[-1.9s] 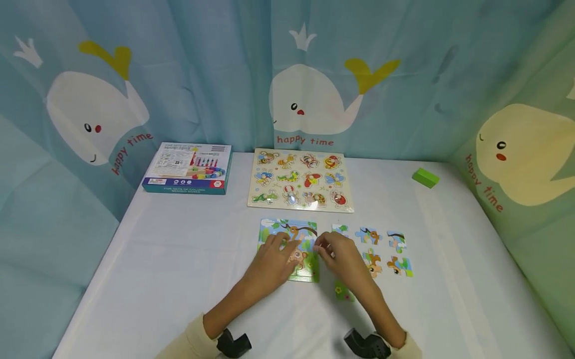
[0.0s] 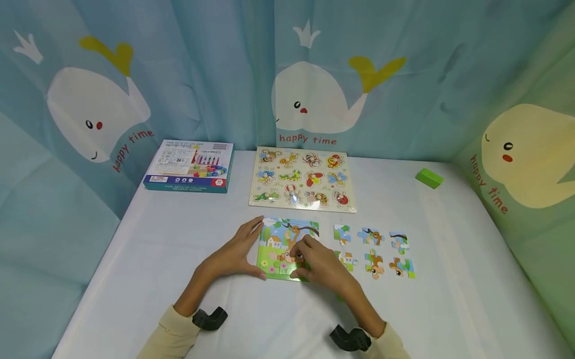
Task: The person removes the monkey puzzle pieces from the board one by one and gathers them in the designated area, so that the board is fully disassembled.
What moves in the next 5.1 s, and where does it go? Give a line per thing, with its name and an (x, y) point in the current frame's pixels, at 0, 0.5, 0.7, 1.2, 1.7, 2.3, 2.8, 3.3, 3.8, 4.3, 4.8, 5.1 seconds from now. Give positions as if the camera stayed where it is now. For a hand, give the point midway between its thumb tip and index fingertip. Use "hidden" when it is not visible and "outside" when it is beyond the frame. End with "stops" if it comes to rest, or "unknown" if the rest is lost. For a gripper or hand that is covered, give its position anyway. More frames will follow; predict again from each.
green puzzle edge piece with pink flower: (287, 266) (286, 264) (287, 266) (287, 266) (290, 269) (292, 260) (294, 258) (336, 251) (376, 288) (378, 295) stops
right hand: (302, 268) (302, 268) (303, 268) (305, 267) (307, 272) (307, 261) (312, 258) (353, 248) (396, 280) (398, 288) (399, 293) (400, 293)

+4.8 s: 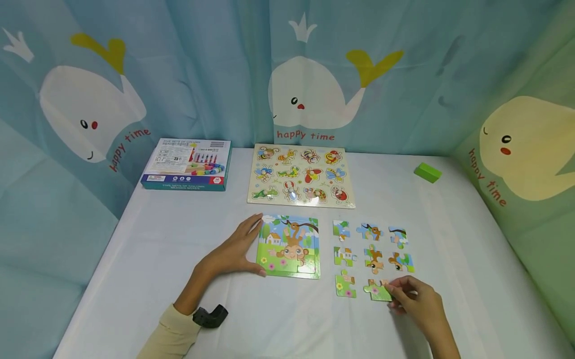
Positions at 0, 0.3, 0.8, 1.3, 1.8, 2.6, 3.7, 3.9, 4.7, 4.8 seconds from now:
right hand: (399, 288) (399, 288) (403, 286) (404, 286) (402, 286) (403, 288) (403, 284) (397, 270) (316, 261) (316, 261)

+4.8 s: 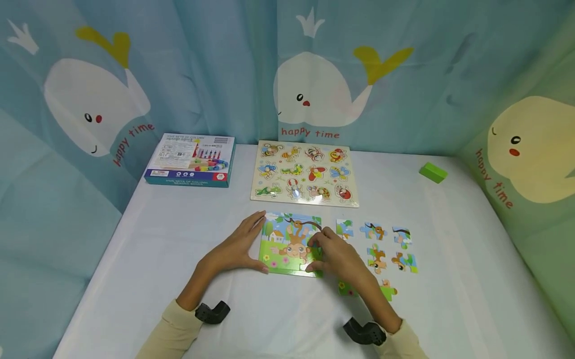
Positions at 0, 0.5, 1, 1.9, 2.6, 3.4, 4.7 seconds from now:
green puzzle corner piece with monkey ear: (309, 260) (309, 260) (308, 260) (308, 260) (312, 254) (367, 250) (412, 291)
right hand: (319, 260) (318, 262) (318, 260) (320, 254) (328, 251) (382, 245) (428, 285)

